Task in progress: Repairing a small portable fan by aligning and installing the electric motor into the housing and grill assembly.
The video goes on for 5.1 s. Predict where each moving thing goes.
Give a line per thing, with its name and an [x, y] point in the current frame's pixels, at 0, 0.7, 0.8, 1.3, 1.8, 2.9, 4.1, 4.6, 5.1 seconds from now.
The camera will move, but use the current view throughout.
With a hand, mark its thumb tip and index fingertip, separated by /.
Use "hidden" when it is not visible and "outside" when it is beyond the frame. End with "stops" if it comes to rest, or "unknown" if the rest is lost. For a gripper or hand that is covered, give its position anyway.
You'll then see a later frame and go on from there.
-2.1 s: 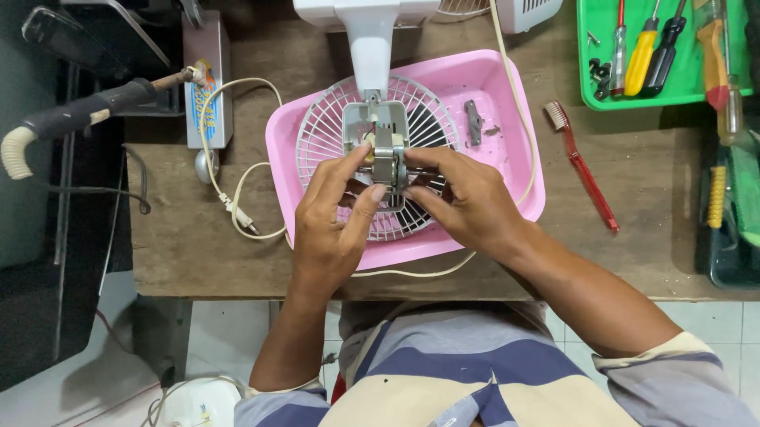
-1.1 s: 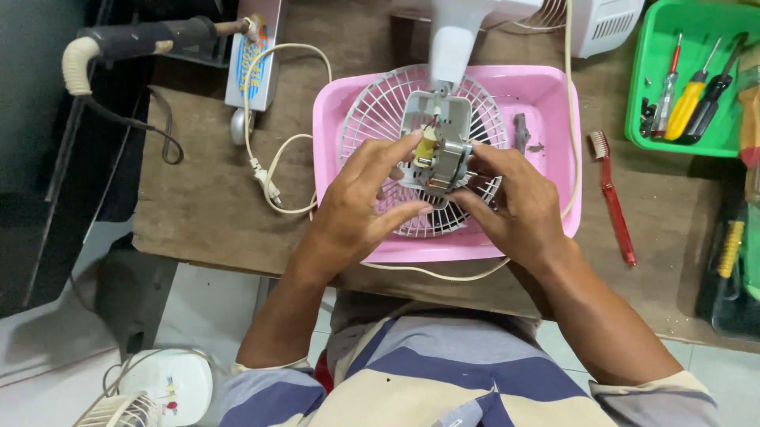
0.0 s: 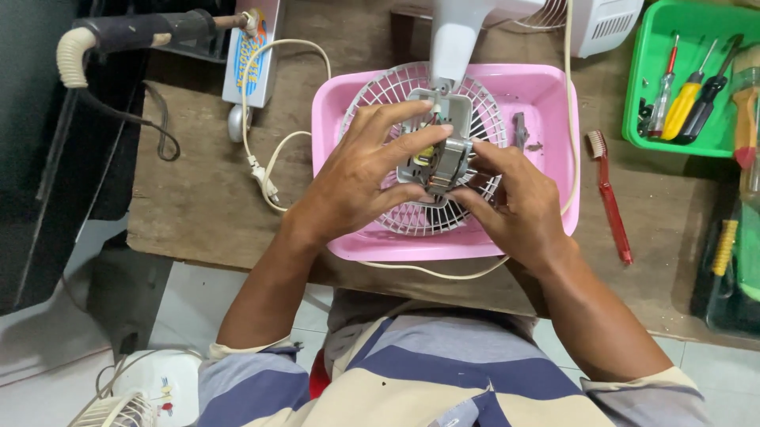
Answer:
left hand: [433, 194]/[445, 130] [435, 197]/[446, 126] [434, 197]/[445, 127] [451, 218]/[448, 117] [460, 199]/[465, 135] [459, 207]/[464, 132] [462, 202]/[463, 132] [461, 202]/[465, 130] [459, 194]/[462, 126]
right hand: [453, 195]/[478, 146] [449, 196]/[475, 143] [449, 196]/[474, 144] [478, 179]/[471, 144] [475, 173]/[473, 163] [481, 168]/[479, 167] [477, 169]/[474, 170] [469, 170]/[466, 174] [468, 168]/[466, 181]

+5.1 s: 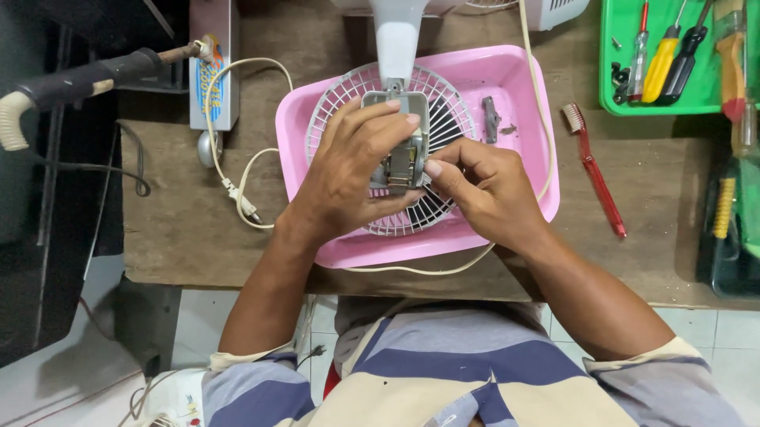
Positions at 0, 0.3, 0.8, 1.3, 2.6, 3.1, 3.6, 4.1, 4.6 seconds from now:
left hand: [426, 192]/[412, 125] [426, 194]/[411, 123] [426, 188]/[411, 122] [425, 188]/[413, 121] [419, 195]/[404, 118] [416, 208]/[403, 113] [427, 190]/[410, 120] [429, 190]/[412, 116] [424, 211]/[394, 112]
right hand: [430, 165]/[432, 177] [430, 167]/[428, 173] [426, 168]/[420, 133] [425, 170]/[421, 131] [412, 170]/[412, 128] [416, 183]/[415, 124] [450, 172]/[435, 102] [487, 113]/[510, 128] [495, 114]/[512, 111]

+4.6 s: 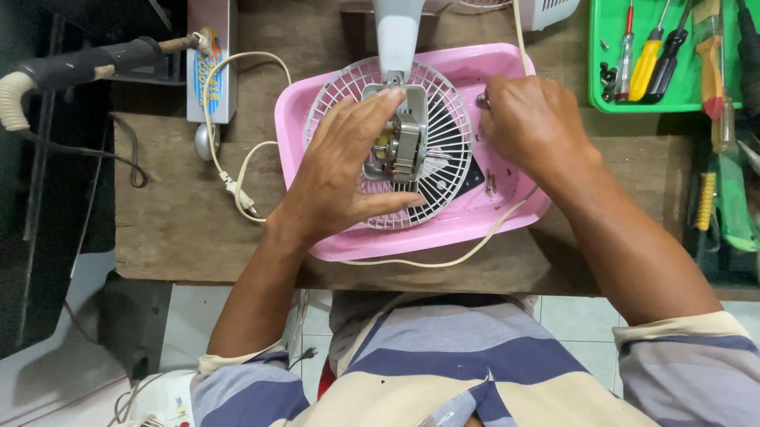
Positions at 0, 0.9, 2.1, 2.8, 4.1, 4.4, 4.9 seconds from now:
gray metal motor end bracket: [483, 101] [488, 77] [412, 123] [345, 125] [383, 146] [385, 145] [389, 143]
left hand: [424, 202]/[396, 101] [393, 124]/[391, 81] [431, 153]/[411, 79] [351, 163]/[341, 101] [383, 179]/[373, 124] [387, 180]/[377, 125] [380, 168]/[378, 124]
right hand: [491, 109]/[506, 107] [493, 75]/[493, 60] [465, 117]/[450, 111] [456, 148]/[454, 129] [446, 157]/[440, 148] stops

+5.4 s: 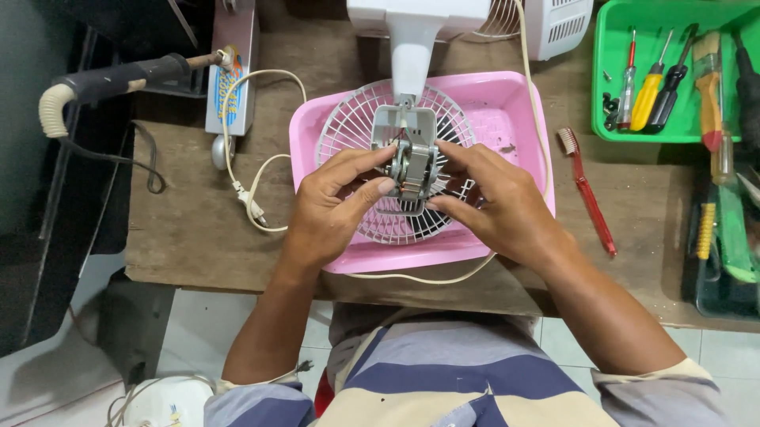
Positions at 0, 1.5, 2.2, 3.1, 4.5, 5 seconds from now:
left hand: [389, 182]/[390, 146] [392, 177]/[393, 144] [407, 189]/[396, 144] [341, 138]/[354, 149] [306, 106]/[308, 95] [313, 102]/[313, 101]
right hand: [437, 198]/[441, 143] [427, 196]/[433, 143] [426, 191]/[432, 139] [464, 171]/[464, 135] [685, 85]/[694, 90] [659, 90]/[663, 95]

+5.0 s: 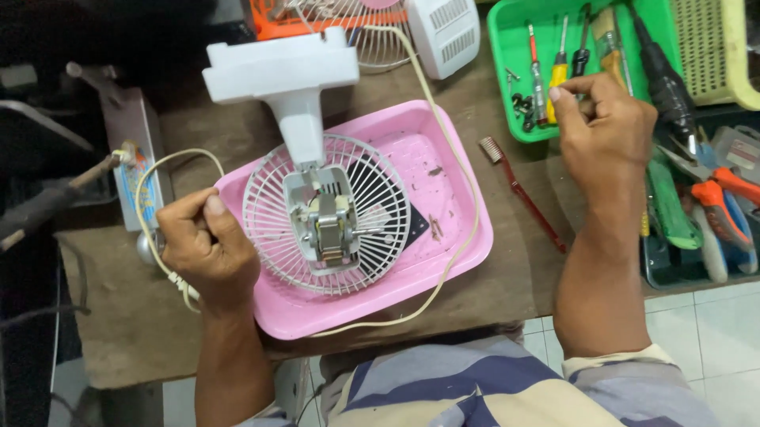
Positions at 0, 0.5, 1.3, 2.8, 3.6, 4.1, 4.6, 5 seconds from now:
metal electric fan motor: [330, 229] [330, 229] [330, 229] [330, 229] [332, 233] [354, 217] stops
gray metal motor end bracket: [312, 230] [312, 230] [312, 230] [312, 230] [315, 234] [338, 220] stops
small white fan body with grill: [315, 183] [315, 183] [315, 183] [315, 183] [310, 179] [326, 165] [318, 173] [316, 175]
left hand: [206, 202]/[209, 196] [209, 197]/[213, 221] [229, 203]/[229, 213] [340, 287]/[330, 205] [335, 273]/[324, 190] [367, 260]/[328, 201] [350, 265]/[323, 193] [351, 270]/[308, 187]
right hand: [557, 90]/[563, 93] [538, 92]/[543, 98] [507, 101]/[513, 104] [388, 199]/[389, 175] [365, 204]/[360, 148] [380, 184]/[367, 129] [365, 263]/[339, 190] [357, 250]/[332, 194]

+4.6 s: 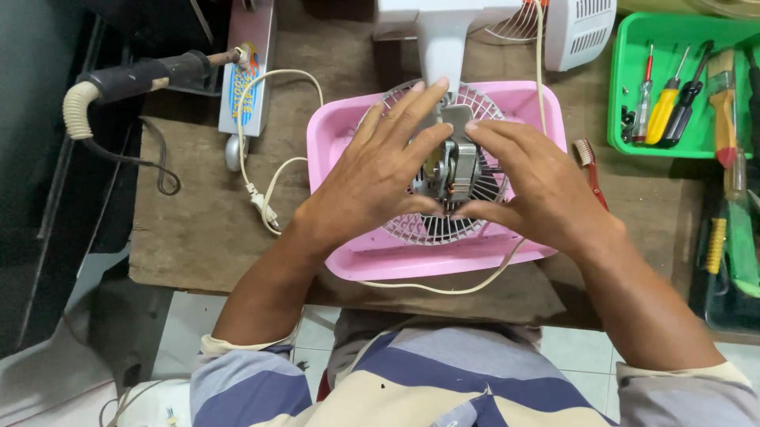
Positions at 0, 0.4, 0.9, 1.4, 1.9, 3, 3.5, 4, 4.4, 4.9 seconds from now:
left hand: [435, 219]/[445, 134] [435, 224]/[431, 125] [437, 218]/[426, 128] [451, 206]/[457, 130] [450, 186]/[457, 142] [447, 186]/[455, 142] [456, 205]/[457, 141] stops
right hand: [459, 217]/[472, 131] [452, 204]/[464, 133] [462, 192]/[459, 136] [480, 223]/[491, 128] [502, 166]/[499, 158] [505, 166]/[503, 160] [500, 170]/[500, 159] [504, 167]/[499, 161] [479, 200]/[484, 138] [473, 205]/[479, 140]

